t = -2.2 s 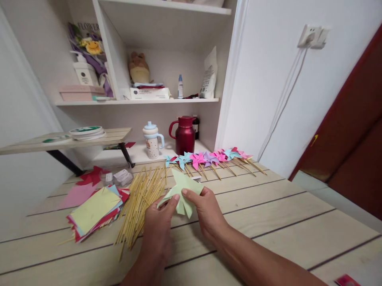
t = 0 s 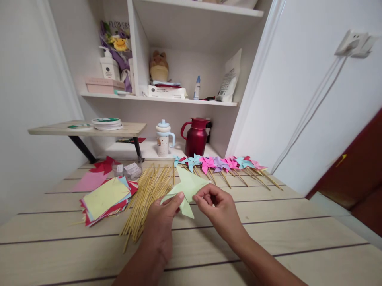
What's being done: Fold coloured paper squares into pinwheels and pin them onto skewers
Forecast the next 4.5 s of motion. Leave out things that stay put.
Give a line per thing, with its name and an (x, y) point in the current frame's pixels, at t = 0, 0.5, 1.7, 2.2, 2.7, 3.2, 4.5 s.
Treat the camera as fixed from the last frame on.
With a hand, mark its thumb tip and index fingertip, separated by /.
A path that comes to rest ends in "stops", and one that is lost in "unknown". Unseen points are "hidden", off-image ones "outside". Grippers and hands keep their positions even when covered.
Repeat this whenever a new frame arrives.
light green paper pinwheel: (187, 190) (188, 189) (187, 190) (187, 191) (197, 199) (197, 202) (196, 194)
left hand: (186, 192)/(183, 191) (187, 193)/(182, 192) (186, 192)/(184, 193) (186, 193)/(184, 192) (191, 199)/(193, 199) (190, 204)/(194, 200) (199, 196)/(196, 188)
right hand: (195, 197)/(199, 202) (195, 196)/(202, 203) (193, 196)/(197, 201) (192, 198)/(197, 202) (198, 194)/(199, 178) (197, 202)/(198, 199) (199, 192)/(198, 191)

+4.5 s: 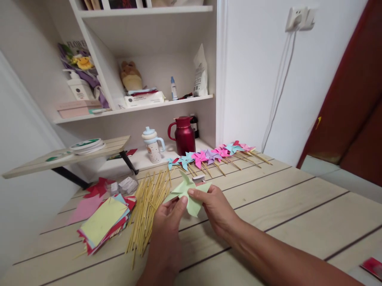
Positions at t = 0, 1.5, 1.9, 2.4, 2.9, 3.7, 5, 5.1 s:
light green paper pinwheel: (188, 194) (166, 195) (172, 197) (176, 192) (178, 193) (176, 196) (191, 191) (192, 188)
left hand: (189, 196)/(187, 188) (164, 193)/(166, 191) (169, 194)/(173, 192) (175, 195)/(178, 198) (180, 195)/(179, 198) (178, 196)/(177, 200) (187, 196)/(173, 184) (189, 197)/(177, 186)
right hand: (189, 191)/(190, 190) (193, 195)/(184, 181) (187, 206)/(183, 208) (187, 197)/(191, 202) (188, 197)/(193, 203) (194, 187)/(194, 177) (191, 192)/(190, 188) (192, 190)/(190, 185)

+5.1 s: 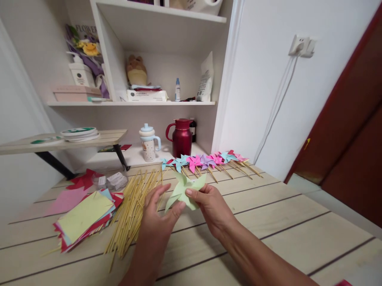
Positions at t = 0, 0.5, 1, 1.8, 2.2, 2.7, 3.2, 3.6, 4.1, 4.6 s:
light green paper pinwheel: (185, 191) (182, 196) (180, 199) (160, 191) (172, 171) (169, 187) (169, 189) stops
left hand: (181, 199)/(169, 187) (181, 199)/(176, 193) (178, 199)/(177, 196) (158, 194)/(157, 193) (168, 177)/(167, 175) (169, 192)/(166, 190) (169, 192)/(167, 191) (168, 194)/(165, 191) (169, 194)/(165, 190) (171, 195)/(169, 192)
right hand: (185, 192)/(183, 187) (181, 198)/(181, 192) (179, 200)/(180, 196) (218, 165)/(215, 165) (199, 181)/(201, 184) (195, 189)/(191, 192) (197, 191)/(193, 195) (197, 189)/(193, 192) (196, 191)/(191, 194) (199, 187)/(194, 189)

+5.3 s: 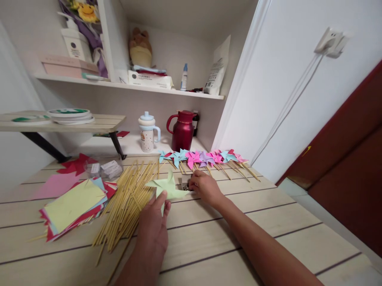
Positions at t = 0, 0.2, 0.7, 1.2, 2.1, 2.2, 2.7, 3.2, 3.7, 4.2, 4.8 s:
right hand: (193, 186)/(190, 190) (194, 183)/(190, 187) (191, 185)/(187, 186) (191, 186)/(188, 188) (195, 184)/(190, 186) (195, 183)/(191, 185) (197, 181)/(194, 181) (191, 185)/(187, 187) (193, 179)/(191, 182) (196, 183)/(193, 185) (194, 184)/(192, 189)

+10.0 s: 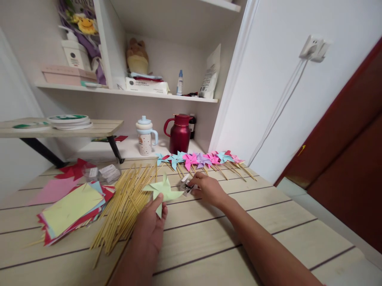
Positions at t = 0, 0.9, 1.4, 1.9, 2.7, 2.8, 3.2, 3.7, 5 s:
right hand: (195, 190)/(189, 187) (194, 184)/(191, 186) (194, 186)/(190, 188) (190, 188)/(187, 192) (193, 187)/(190, 190) (192, 187)/(191, 191) (193, 185)/(191, 189) (194, 185)/(191, 189) (197, 177)/(197, 181)

